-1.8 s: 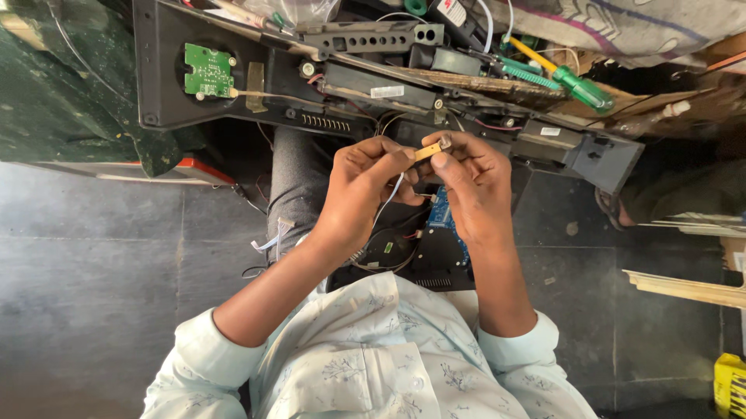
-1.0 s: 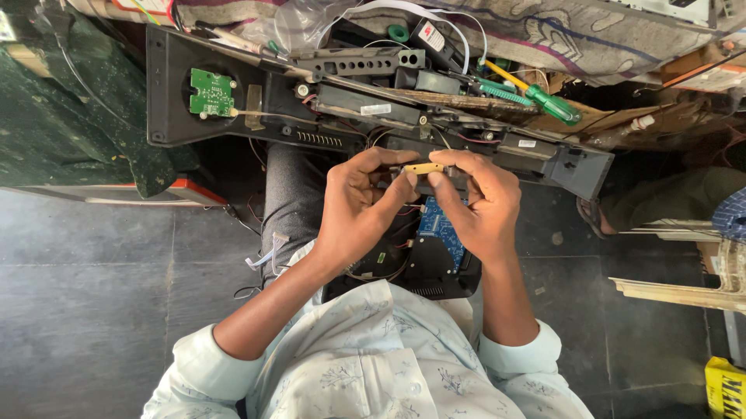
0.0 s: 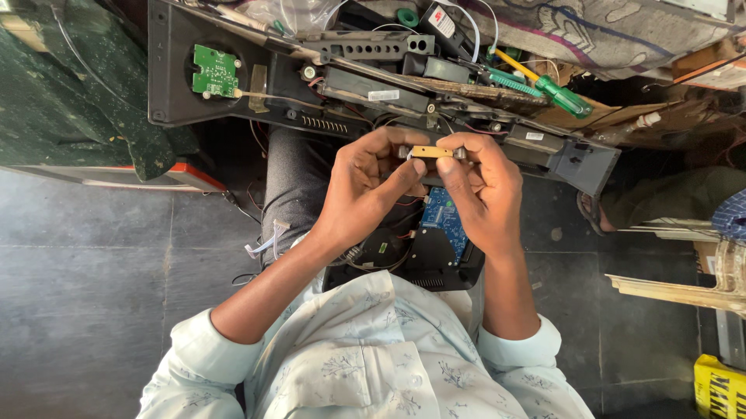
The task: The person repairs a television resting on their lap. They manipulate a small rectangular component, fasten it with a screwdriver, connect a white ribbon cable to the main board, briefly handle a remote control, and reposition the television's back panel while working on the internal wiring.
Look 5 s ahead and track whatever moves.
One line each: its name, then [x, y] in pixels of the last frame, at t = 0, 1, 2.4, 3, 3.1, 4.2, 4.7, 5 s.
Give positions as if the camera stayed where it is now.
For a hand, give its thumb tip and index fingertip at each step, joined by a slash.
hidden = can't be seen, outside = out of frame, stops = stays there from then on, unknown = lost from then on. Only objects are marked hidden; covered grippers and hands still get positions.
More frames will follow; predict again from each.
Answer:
small yellow circuit board with white ribbon cable: [432, 152] [433, 162] [421, 176] [422, 177] [423, 177] [423, 182] stops
left hand: [418, 164]/[427, 141] [414, 162]/[427, 156] [400, 170]/[406, 173] [401, 173]/[411, 175] [402, 172]/[411, 175] [398, 195]/[409, 169] [405, 202]/[402, 185] [406, 205]/[408, 192]
right hand: [445, 161]/[444, 143] [438, 170]/[443, 156] [430, 178]/[429, 171] [428, 182]/[424, 172] [428, 181]/[423, 170] [433, 186]/[434, 162] [425, 190]/[441, 152] [423, 199]/[441, 159]

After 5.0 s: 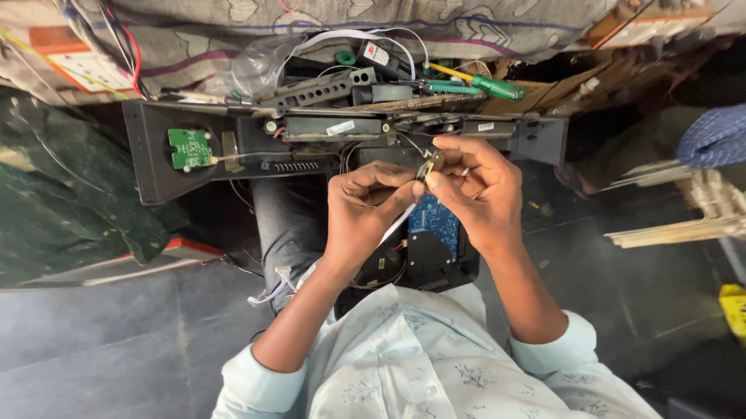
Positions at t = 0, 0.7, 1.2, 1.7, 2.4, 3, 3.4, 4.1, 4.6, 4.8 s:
small yellow circuit board with white ribbon cable: [428, 168] [422, 167] [418, 172] [407, 171] [419, 182] [416, 184] [414, 184] [422, 175] stops
left hand: [420, 190]/[419, 179] [413, 182]/[422, 161] [414, 186]/[413, 175] [397, 175]/[401, 161] [415, 191]/[411, 174] [411, 192]/[409, 173] [408, 193]/[406, 176] [410, 179]/[411, 155] stops
right hand: [433, 180]/[438, 143] [431, 192]/[430, 165] [434, 193]/[432, 167] [423, 201]/[427, 169] [438, 197]/[438, 185] [429, 203]/[430, 197] [426, 206]/[430, 199] [436, 186]/[435, 176] stops

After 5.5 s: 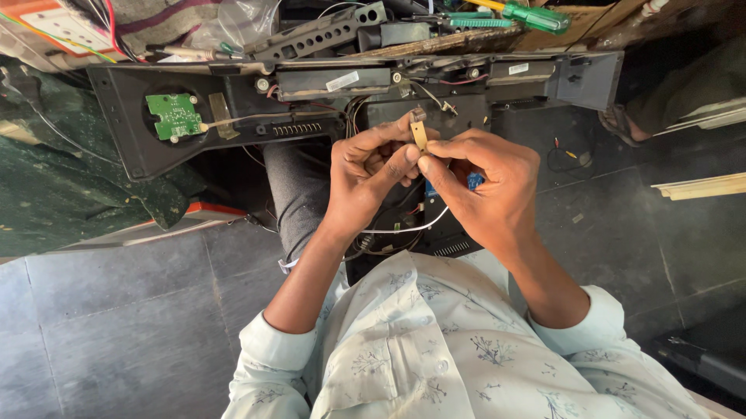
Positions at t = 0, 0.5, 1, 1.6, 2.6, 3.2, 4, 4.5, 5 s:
small yellow circuit board with white ribbon cable: [420, 135] [415, 135] [410, 137] [415, 142] [427, 153] [421, 150] [450, 138] [487, 115] [510, 125]
left hand: [413, 151]/[416, 118] [411, 151]/[416, 120] [412, 148]/[417, 126] [406, 145]/[413, 129] [424, 158]/[427, 146] [415, 149]/[420, 140] [429, 151]/[447, 128] [451, 134]/[459, 119] [473, 141]/[482, 116]
right hand: [424, 160]/[431, 144] [425, 157]/[426, 144] [423, 157]/[425, 150] [424, 154]/[433, 138] [436, 160]/[442, 142] [430, 157]/[427, 149] [450, 152]/[445, 136] [475, 131]/[480, 109] [486, 141]/[487, 119]

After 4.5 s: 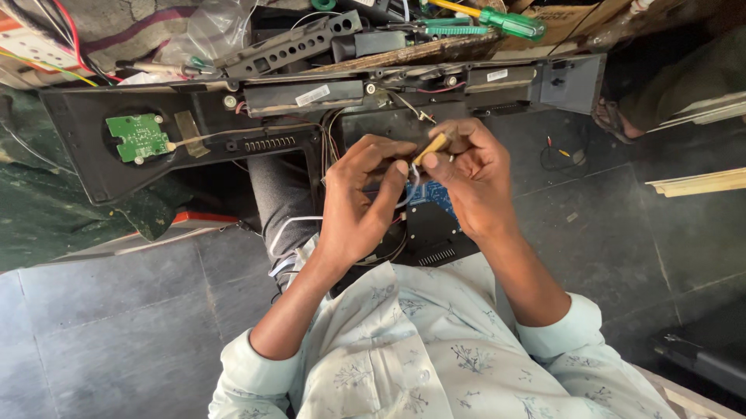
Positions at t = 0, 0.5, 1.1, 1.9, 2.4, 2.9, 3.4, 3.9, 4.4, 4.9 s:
small yellow circuit board with white ribbon cable: [430, 149] [453, 160] [469, 124] [446, 29] [438, 23] [487, 11] [506, 6] [503, 6] outside hidden
left hand: [401, 164]/[410, 149] [425, 170]/[430, 146] [445, 136]/[446, 118] [426, 89]/[430, 57] [425, 65]/[423, 36] [444, 49]/[460, 17] [463, 36]/[471, 18] [469, 27]/[470, 14] outside [436, 14]/outside
right hand: [429, 158]/[435, 135] [440, 168]/[441, 146] [464, 135]/[467, 114] [447, 41]/[455, 24] [444, 42]/[447, 26] [477, 49]/[490, 11] [493, 33]/[499, 20] [492, 35]/[500, 21] [476, 76]/[461, 45] [469, 52]/[468, 35]

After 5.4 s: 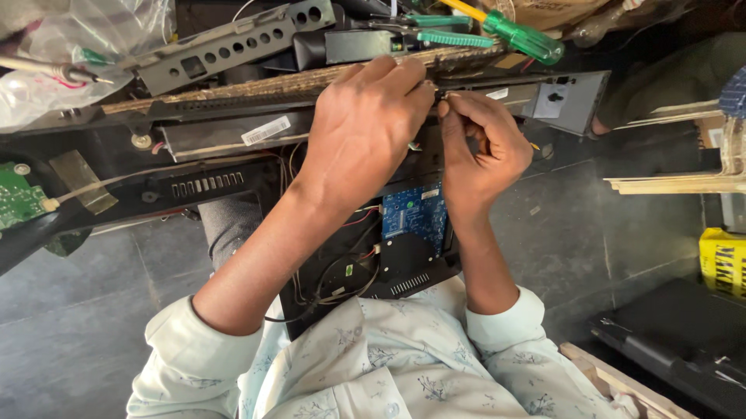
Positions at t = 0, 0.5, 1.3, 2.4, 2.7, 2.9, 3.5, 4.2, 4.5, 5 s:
small yellow circuit board with white ribbon cable: hidden hidden hidden hidden hidden hidden hidden hidden [399, 110] [417, 121]
green-handled screwdriver with yellow shaft: [498, 23] [498, 23] [498, 23] [498, 23] [498, 23] [498, 23] [498, 23] [498, 23] [498, 23] [716, 99]
left hand: [417, 114]/[414, 105] [410, 119]/[398, 114] [406, 125]/[398, 124] [467, 68]/[436, 82] [461, 58]/[417, 79] [457, 57]/[408, 84] [423, 60]/[377, 98] [409, 79]/[371, 106] [382, 125]/[397, 105] [376, 132]/[412, 113]
right hand: [445, 105]/[454, 97] [436, 108]/[440, 97] [431, 115]/[445, 120] [434, 166]/[409, 113] [397, 166]/[376, 128] [395, 163]/[380, 134] [385, 123]/[390, 105] [365, 123]/[381, 121] [509, 74]/[544, 52] outside

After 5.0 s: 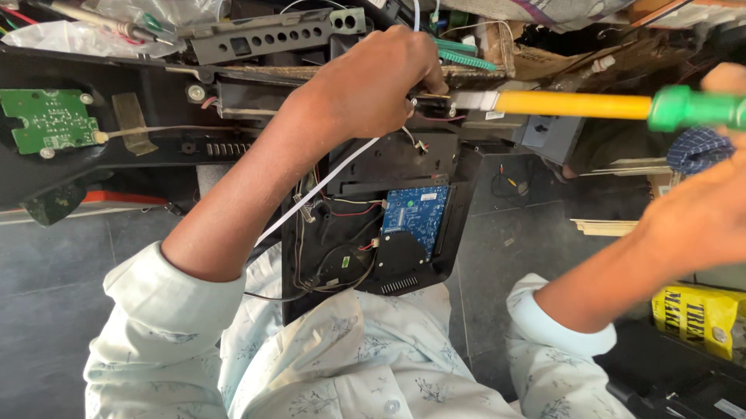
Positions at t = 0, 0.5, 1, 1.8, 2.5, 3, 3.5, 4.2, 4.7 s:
small yellow circuit board with white ribbon cable: [431, 98] [426, 102] [427, 104] [423, 110] [424, 110] [429, 111] [430, 111] [458, 115] [463, 120]
green-handled screwdriver with yellow shaft: [664, 108] [588, 117] [581, 124] [597, 98] [592, 107] [580, 115] [576, 114] [619, 117] [614, 125]
left hand: [397, 100]/[430, 87] [398, 103]/[428, 87] [398, 103]/[426, 89] [390, 112]/[426, 91] [398, 107]/[430, 93] [393, 110]/[443, 93] [394, 109]/[438, 97] [428, 115]/[469, 105] [441, 119]/[473, 110]
right hand: [717, 124]/[728, 101] [688, 155]/[719, 92] [623, 152]/[657, 119] [567, 127]/[596, 107] [557, 121]/[620, 114] [580, 127]/[628, 110] [575, 147]/[636, 121] [666, 129]/[658, 112] [656, 143]/[638, 119]

